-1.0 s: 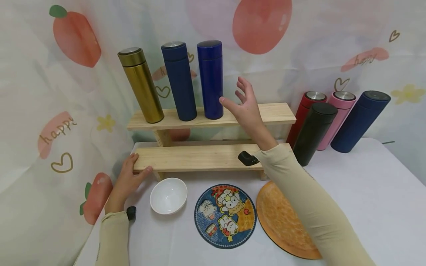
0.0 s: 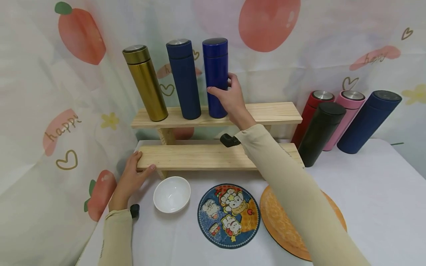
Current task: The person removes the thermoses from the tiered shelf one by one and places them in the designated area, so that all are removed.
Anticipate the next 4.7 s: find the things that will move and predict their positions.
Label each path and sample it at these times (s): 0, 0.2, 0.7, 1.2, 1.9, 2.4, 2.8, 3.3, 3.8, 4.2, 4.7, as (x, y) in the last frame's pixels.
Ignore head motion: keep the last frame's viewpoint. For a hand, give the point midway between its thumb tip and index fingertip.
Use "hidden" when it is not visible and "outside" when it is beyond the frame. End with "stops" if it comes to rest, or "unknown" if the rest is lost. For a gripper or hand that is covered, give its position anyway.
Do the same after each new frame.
glossy royal blue thermos: (216, 78) (216, 78) (219, 81) (230, 91) (267, 113) (295, 122) (323, 118) (363, 113) (386, 117) (374, 125) (358, 134)
right hand: (223, 80) (223, 80) (226, 83) (235, 94) (273, 115) (299, 123) (322, 120) (360, 114) (381, 117) (371, 124) (358, 133)

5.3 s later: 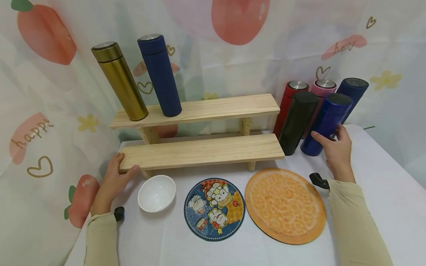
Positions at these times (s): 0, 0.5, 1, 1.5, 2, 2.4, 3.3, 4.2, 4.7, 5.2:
matte navy thermos with silver top: (161, 76) (161, 76) (161, 76) (161, 76) (161, 76) (161, 76) (161, 76) (162, 76) (161, 76) (170, 77)
right hand: (329, 125) (340, 118) (369, 100) (344, 97) (278, 112) (238, 115) (194, 92) (171, 71) (168, 72) (176, 71)

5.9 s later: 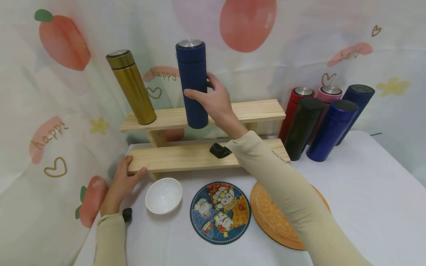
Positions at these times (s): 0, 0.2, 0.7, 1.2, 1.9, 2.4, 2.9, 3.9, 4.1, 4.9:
matte navy thermos with silver top: (194, 84) (200, 87) (221, 97) (245, 107) (270, 121) (291, 121) (320, 116) (384, 122) (378, 126) (363, 131)
right hand: (201, 80) (207, 84) (228, 94) (252, 103) (275, 117) (295, 118) (328, 111) (385, 117) (381, 121) (367, 125)

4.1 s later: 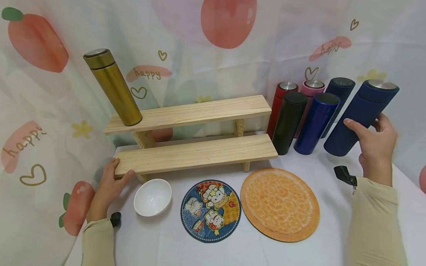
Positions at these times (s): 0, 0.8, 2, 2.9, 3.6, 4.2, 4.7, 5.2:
matte navy thermos with silver top: (358, 118) (345, 123) (332, 124) stops
right hand: (361, 113) (349, 117) (383, 96) (256, 119) (199, 123) (170, 112) (156, 102) (145, 96)

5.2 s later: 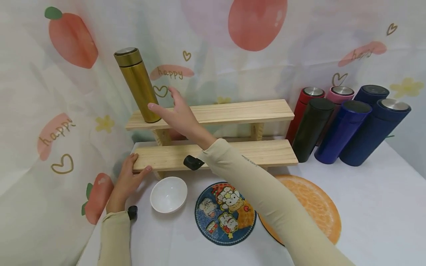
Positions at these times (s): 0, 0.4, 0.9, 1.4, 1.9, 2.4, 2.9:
right hand: (168, 95) (160, 92) (152, 86) (145, 83) (148, 84) stops

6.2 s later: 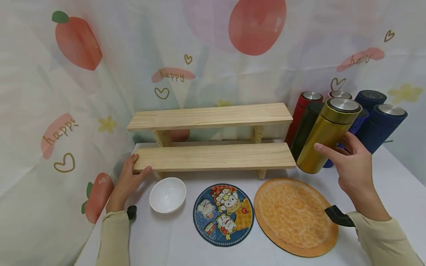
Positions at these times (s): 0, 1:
gold thermos: (326, 137) (318, 150)
right hand: (333, 136) (325, 146)

